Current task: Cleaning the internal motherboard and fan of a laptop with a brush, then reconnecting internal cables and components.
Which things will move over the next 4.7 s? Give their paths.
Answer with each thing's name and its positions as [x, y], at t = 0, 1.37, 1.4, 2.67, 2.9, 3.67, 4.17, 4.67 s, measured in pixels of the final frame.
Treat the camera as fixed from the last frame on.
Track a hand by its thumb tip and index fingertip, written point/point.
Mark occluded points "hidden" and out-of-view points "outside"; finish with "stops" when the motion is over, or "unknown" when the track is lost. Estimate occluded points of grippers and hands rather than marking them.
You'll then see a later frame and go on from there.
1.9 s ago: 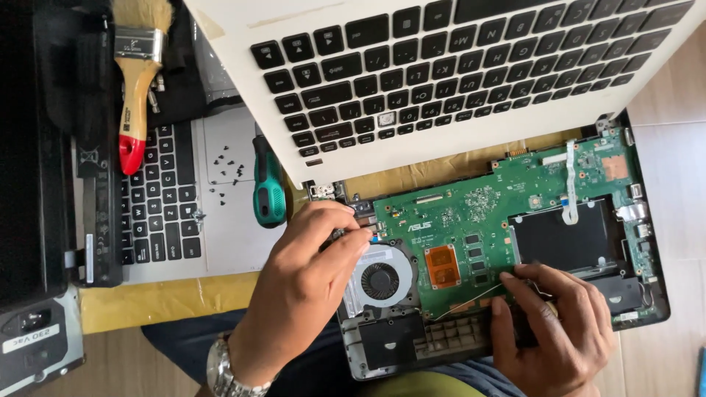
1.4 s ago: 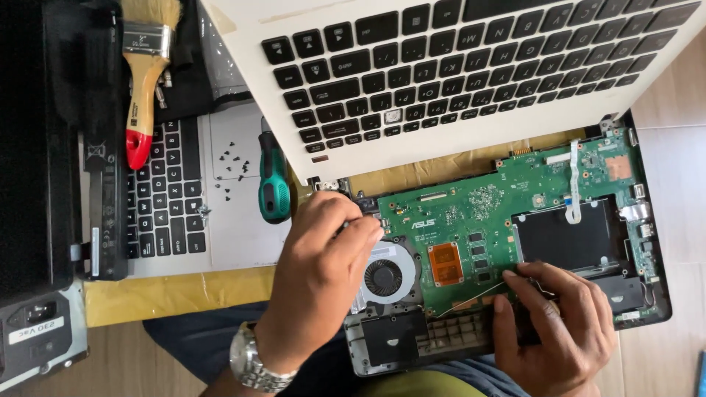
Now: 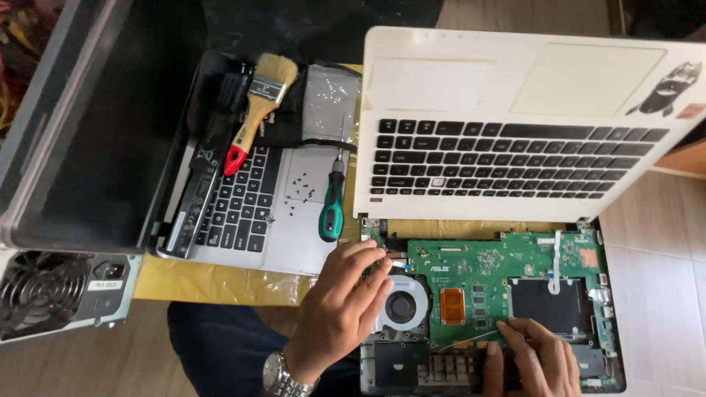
wooden paintbrush with red handle tip: [257, 112] [238, 115] [238, 115] [471, 344] [472, 343] [524, 351] [635, 213] [590, 215]
left hand: [393, 282]/[393, 261] [226, 145]/[222, 135] [230, 147]/[222, 135] [429, 355]/[434, 337] [458, 381]/[438, 366] [389, 175]/[384, 150] [404, 165]/[390, 145] [402, 163]/[390, 143]
right hand: [495, 346]/[502, 332] [472, 335]/[481, 326] [472, 336]/[481, 327] [473, 359]/[489, 318] [482, 342]/[492, 314] [490, 320]/[495, 313] [607, 181]/[596, 196] [562, 182]/[556, 202]

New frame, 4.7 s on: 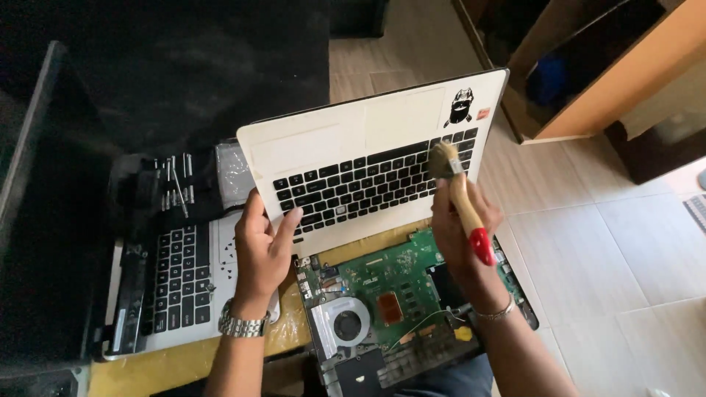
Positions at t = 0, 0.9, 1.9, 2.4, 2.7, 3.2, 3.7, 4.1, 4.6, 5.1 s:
wooden paintbrush with red handle tip: [461, 198] [442, 217] [403, 325] [429, 284] [451, 283] [402, 345] [385, 341] [383, 337] [395, 336] [394, 336]
left hand: [300, 207]/[290, 193] [292, 208]/[283, 197] [375, 349]/[332, 278] [373, 339]/[338, 276] [371, 339]/[337, 276] [359, 327]/[331, 283] [355, 332]/[330, 295] [352, 336]/[327, 298] [357, 330]/[328, 286] [364, 323]/[330, 271]
right hand: [426, 182]/[429, 198] [416, 201]/[420, 221] [373, 311]/[368, 304] [400, 279]/[395, 275] [421, 272]/[413, 262] [382, 330]/[370, 317] [361, 322]/[353, 317] [358, 339]/[345, 324] [365, 337]/[356, 325] [368, 334]/[359, 322]

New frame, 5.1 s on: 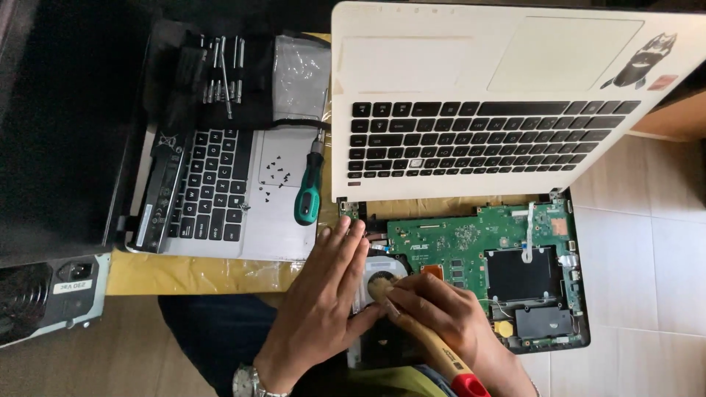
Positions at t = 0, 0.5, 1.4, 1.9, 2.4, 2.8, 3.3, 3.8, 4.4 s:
wooden paintbrush with red handle tip: [426, 336] [465, 300] [473, 286] [485, 286] [431, 358] [447, 311] [462, 300] [580, 241] [615, 238]
left hand: [388, 301]/[368, 234] [389, 301]/[374, 235] [407, 327]/[399, 247] [410, 336]/[401, 244] [419, 336]/[401, 237] [402, 337]/[405, 235] [381, 332]/[399, 239] [379, 328]/[400, 241] [376, 332]/[400, 246]
right hand: [395, 322]/[388, 306] [426, 280]/[424, 268] [454, 271]/[452, 253] [448, 277]/[445, 258] [422, 326]/[411, 302] [411, 295]/[398, 271] [447, 267]/[444, 246] [531, 233]/[529, 228] [571, 226]/[567, 230]

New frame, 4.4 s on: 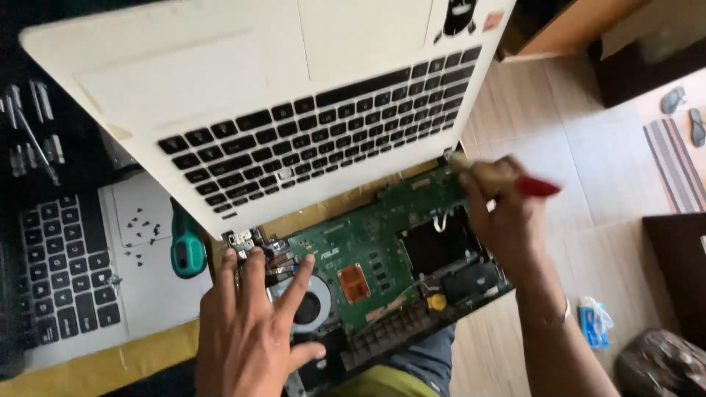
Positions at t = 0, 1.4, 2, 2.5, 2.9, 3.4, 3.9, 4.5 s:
wooden paintbrush with red handle tip: [499, 179] [544, 277] [476, 342] [459, 352] [418, 374] [349, 383] [349, 374] [304, 351]
left hand: [319, 346]/[310, 253] [314, 348]/[310, 252] [315, 341]/[307, 253] [317, 339]/[305, 252] [293, 341]/[295, 259] [264, 326]/[287, 263] [274, 369]/[222, 323] outside/[278, 333]
right hand: [460, 178]/[456, 184] [513, 279]/[506, 273] [453, 327]/[443, 314] [414, 342]/[400, 326] [385, 348]/[367, 331] [321, 381]/[307, 362] [317, 376]/[298, 366] [274, 364]/[242, 354]

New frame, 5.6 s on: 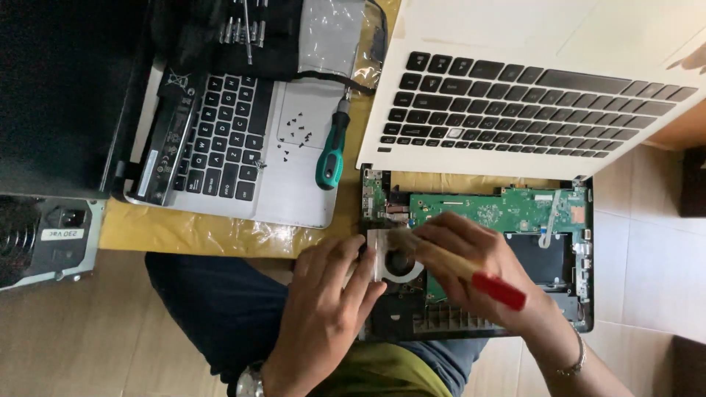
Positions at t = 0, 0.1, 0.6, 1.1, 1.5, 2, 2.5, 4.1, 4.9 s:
wooden paintbrush with red handle tip: [452, 264] [440, 298] [399, 190] [395, 225] [389, 222] [397, 198] [418, 193] [558, 236] [563, 267]
left hand: [382, 287]/[374, 247] [385, 285]/[373, 244] [382, 284]/[369, 259] [374, 285]/[367, 263] [377, 280]/[367, 257] [382, 280]/[369, 258] [394, 271]/[382, 217] [417, 278]/[394, 212] [407, 282]/[425, 222]
right hand: [422, 270]/[405, 261] [419, 286]/[403, 276] [378, 205]/[368, 198] [380, 213]/[362, 209] [373, 200]/[360, 197] [378, 200]/[363, 202] [393, 206]/[375, 194] [520, 228]/[519, 222] [547, 241]/[543, 231]

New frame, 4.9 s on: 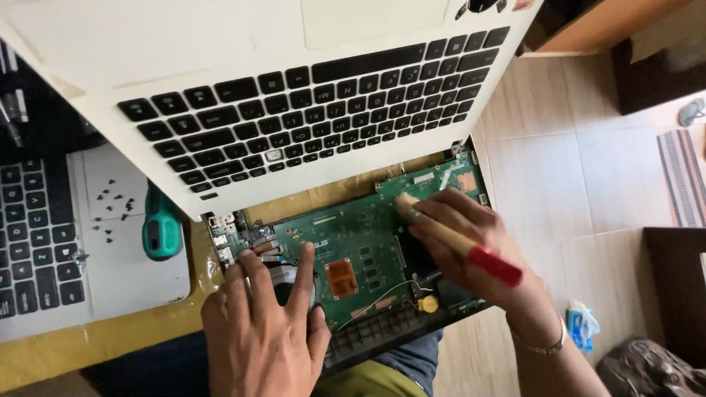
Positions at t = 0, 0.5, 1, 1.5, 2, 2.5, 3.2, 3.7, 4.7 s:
wooden paintbrush with red handle tip: [455, 239] [528, 200] [560, 247] [568, 250] [535, 326] [426, 381] [495, 306] [395, 240] [408, 213]
left hand: [313, 310]/[305, 243] [314, 310]/[307, 241] [317, 311]/[310, 243] [314, 314]/[310, 245] [313, 307]/[308, 243] [318, 302]/[308, 240] [301, 310]/[274, 246] [308, 323]/[270, 254] [322, 310]/[280, 250]
right hand: [433, 217]/[425, 208] [478, 197]/[482, 193] [514, 269]/[515, 263] [520, 275]/[516, 273] [475, 304]/[468, 293] [405, 349]/[395, 339] [431, 275]/[430, 271] [349, 252]/[338, 245] [387, 222]/[378, 215]

